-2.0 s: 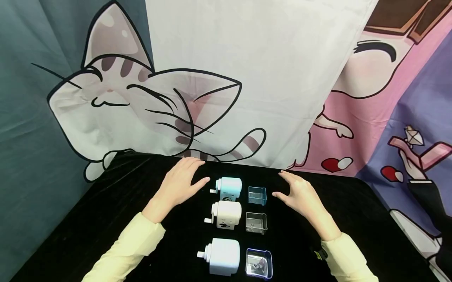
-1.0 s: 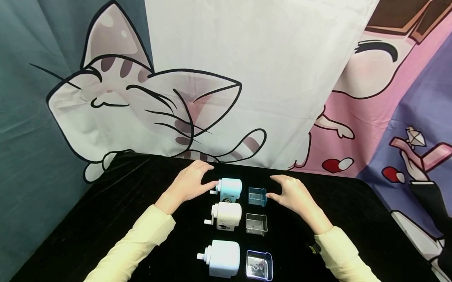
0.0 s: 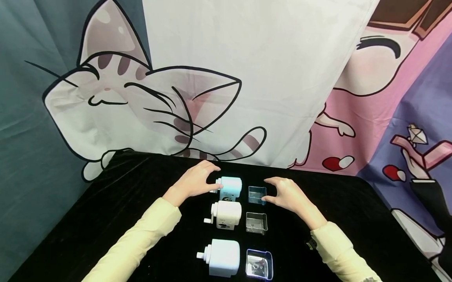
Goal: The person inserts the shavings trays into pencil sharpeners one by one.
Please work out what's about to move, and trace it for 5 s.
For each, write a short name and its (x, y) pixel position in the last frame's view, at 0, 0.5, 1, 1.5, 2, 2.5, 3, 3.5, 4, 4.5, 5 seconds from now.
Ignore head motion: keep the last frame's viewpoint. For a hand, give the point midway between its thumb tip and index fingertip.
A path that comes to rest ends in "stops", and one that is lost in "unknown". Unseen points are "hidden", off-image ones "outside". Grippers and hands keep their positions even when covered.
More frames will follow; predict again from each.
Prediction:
blue transparent shavings tray: (257, 195) (257, 195) (257, 195) (257, 194) (258, 195) (258, 195) (257, 194) (257, 195) (254, 194) (251, 194) (248, 194)
left hand: (219, 178) (223, 182) (225, 184) (229, 187) (229, 187) (234, 189) stops
right hand: (264, 190) (262, 193) (261, 195) (261, 195) (261, 195) (261, 195) (261, 195) (260, 195) (257, 195) (254, 194) (251, 195)

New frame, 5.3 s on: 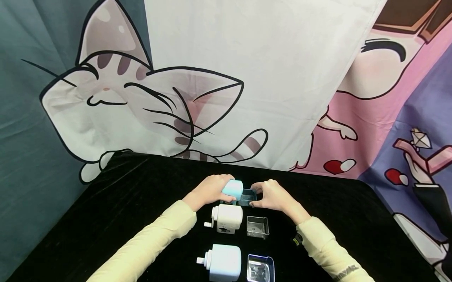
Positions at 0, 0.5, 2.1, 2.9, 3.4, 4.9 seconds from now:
right hand: (251, 198) (249, 198) (244, 197) stops

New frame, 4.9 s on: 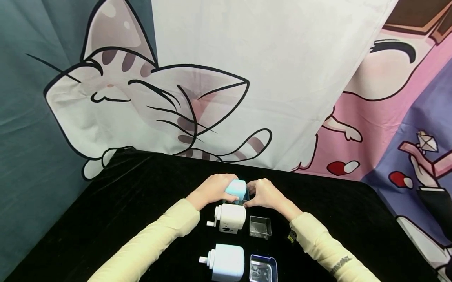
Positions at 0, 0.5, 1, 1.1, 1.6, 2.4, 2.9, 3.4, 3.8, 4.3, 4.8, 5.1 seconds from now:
left hand: (237, 191) (238, 191) (238, 191) (237, 191) (237, 191) (237, 191) (237, 191) (241, 185) (241, 179) (239, 184) (242, 192) (243, 196)
right hand: (244, 198) (243, 198) (241, 198) (241, 198) (240, 198) (239, 198) (238, 198) (238, 197) (248, 189) (250, 187) (253, 190) (256, 195)

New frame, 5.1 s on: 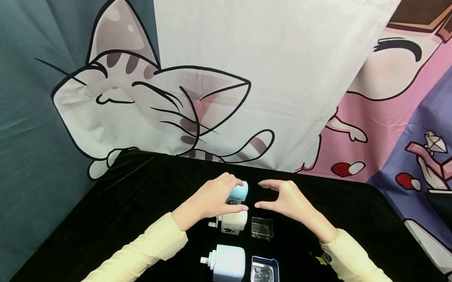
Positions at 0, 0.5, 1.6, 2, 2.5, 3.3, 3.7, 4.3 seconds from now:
left hand: (244, 197) (244, 210) (242, 220) stops
right hand: (257, 196) (256, 207) (259, 225) (261, 227) (263, 231) stops

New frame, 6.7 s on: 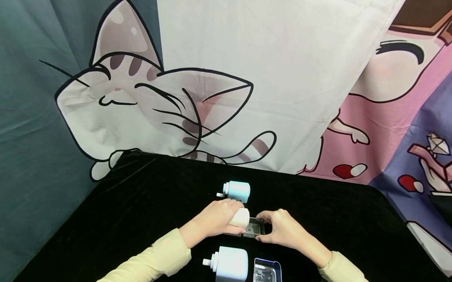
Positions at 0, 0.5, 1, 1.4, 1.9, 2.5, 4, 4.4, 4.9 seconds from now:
right hand: (256, 231) (255, 230) (251, 229) (250, 229) (250, 229) stops

